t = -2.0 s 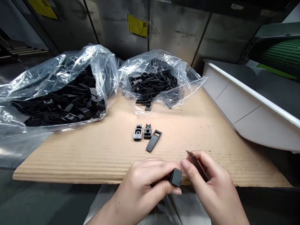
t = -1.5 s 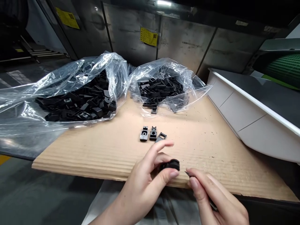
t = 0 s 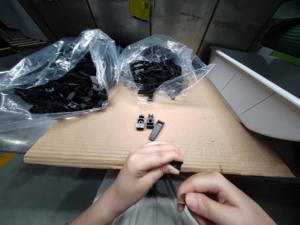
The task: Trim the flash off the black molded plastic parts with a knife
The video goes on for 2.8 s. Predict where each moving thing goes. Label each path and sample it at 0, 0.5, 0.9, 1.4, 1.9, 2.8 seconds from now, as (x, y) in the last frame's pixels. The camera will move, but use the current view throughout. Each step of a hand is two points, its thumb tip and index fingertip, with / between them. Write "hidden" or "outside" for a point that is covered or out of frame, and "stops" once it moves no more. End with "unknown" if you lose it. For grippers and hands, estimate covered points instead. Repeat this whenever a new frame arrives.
small metal trimming knife: (185, 164) (187, 166) (185, 166) (201, 160) (190, 165) hidden
black molded plastic clip: (175, 165) (172, 156) (173, 160) (172, 163) (179, 166) (179, 166)
left hand: (176, 167)/(187, 165) (173, 157)/(181, 155) (175, 162)/(183, 166) (177, 166)/(184, 170) (169, 164)/(186, 162) (171, 164)/(185, 163)
right hand: (190, 193)/(182, 203) (192, 180)/(182, 166) (188, 175)/(181, 171) (199, 168)/(195, 157) (196, 170)/(191, 177) (196, 186)/(193, 197)

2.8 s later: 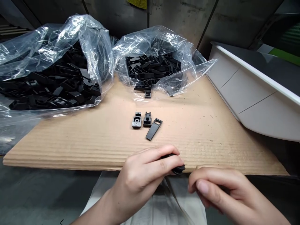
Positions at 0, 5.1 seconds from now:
black molded plastic clip: (147, 119) (176, 157)
left hand: (169, 165)/(184, 164) (172, 159)/(186, 154)
right hand: (195, 189)/(191, 200) (195, 173)/(190, 154)

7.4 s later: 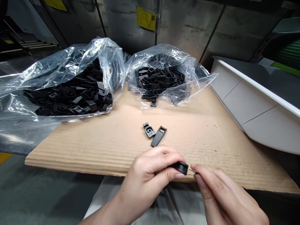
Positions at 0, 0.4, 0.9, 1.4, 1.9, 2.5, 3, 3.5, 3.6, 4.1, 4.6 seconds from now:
small metal trimming knife: (194, 172) (190, 174) (191, 175) (197, 176) (203, 177) (192, 175) (202, 174) (194, 176) (196, 176) (194, 184) hidden
black molded plastic clip: (180, 167) (182, 169) (182, 171) (185, 175) (180, 170) (182, 172) (183, 175) (187, 179) (187, 178) (187, 186) (187, 180)
left hand: (181, 171)/(192, 170) (180, 171)/(195, 169) (180, 171)/(195, 170) (181, 173)/(195, 174) (187, 175)/(192, 173) (186, 176)/(192, 181) (186, 180)/(195, 182) (175, 176)/(193, 176) (175, 175)/(193, 174) (178, 180)/(194, 183) (176, 175)/(193, 179)
right hand: (198, 179)/(192, 174) (193, 183)/(187, 171) (195, 187)/(185, 174) (193, 195)/(188, 213) (203, 189)/(194, 170) (193, 185)/(186, 183) (203, 182)/(194, 170) (201, 183)/(200, 201) (202, 183)/(200, 200) (194, 180)/(201, 207) (198, 207)/outside

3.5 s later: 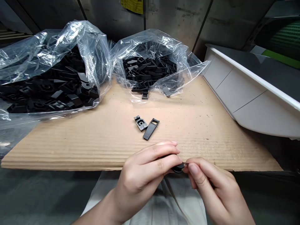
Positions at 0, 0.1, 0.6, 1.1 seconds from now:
small metal trimming knife: (186, 164) (187, 165) (185, 172) hidden
black molded plastic clip: (178, 167) (178, 167) (178, 174) (178, 169)
left hand: (167, 166)/(183, 164) (166, 165)/(183, 163) (169, 169)/(185, 171) (167, 165)/(184, 167)
right hand: (191, 171)/(191, 187) (192, 171)/(190, 186) (185, 168)/(192, 193) (188, 192)/(191, 215)

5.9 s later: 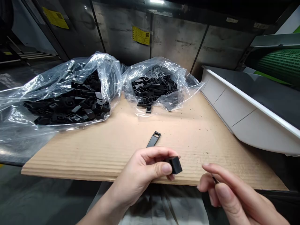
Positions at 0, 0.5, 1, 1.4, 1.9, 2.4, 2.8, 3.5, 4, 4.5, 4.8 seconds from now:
small metal trimming knife: hidden (178, 167) (190, 181) (188, 172) (189, 195) (188, 177) (187, 168) (186, 168) (186, 174) (196, 168) (188, 169)
black molded plastic clip: (173, 165) (168, 167) (169, 165) (169, 166) (170, 165) (173, 164) (176, 163) (178, 166) (178, 169) (175, 161) (176, 163)
left hand: (177, 168)/(178, 157) (172, 160)/(176, 162) (172, 158)/(175, 160) (173, 158)/(178, 163) (180, 173)/(177, 153) (181, 169)/(183, 157) (177, 163)/(186, 162) (177, 166)/(187, 169) (179, 169)/(189, 177) (178, 163)/(186, 161) (178, 164)/(187, 168)

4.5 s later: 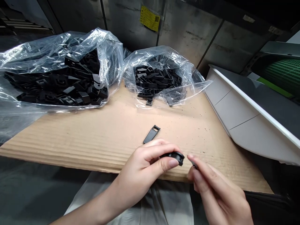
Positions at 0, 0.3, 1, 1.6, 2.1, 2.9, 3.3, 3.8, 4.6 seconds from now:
small metal trimming knife: (195, 167) (187, 167) (196, 160) (188, 166) (189, 172) (189, 168) (190, 178) (207, 193) (201, 181)
black molded plastic clip: (174, 157) (175, 159) (179, 164) (178, 167) (180, 173) (177, 169) (180, 178) (179, 172) (178, 166)
left hand: (178, 160)/(187, 159) (177, 161)/(187, 166) (180, 165)/(190, 174) (179, 170)/(191, 169) (179, 174)/(192, 174) (178, 174)/(187, 171) (184, 186)/(189, 182) (180, 177)/(188, 174) (177, 157)/(184, 172)
right hand: (195, 180)/(190, 159) (184, 178)/(176, 165) (191, 169)/(189, 160) (192, 170)/(186, 184) (188, 172)/(192, 196) (190, 170)/(194, 193) (190, 177)/(195, 199) (195, 181)/(191, 188) (197, 179)/(189, 161)

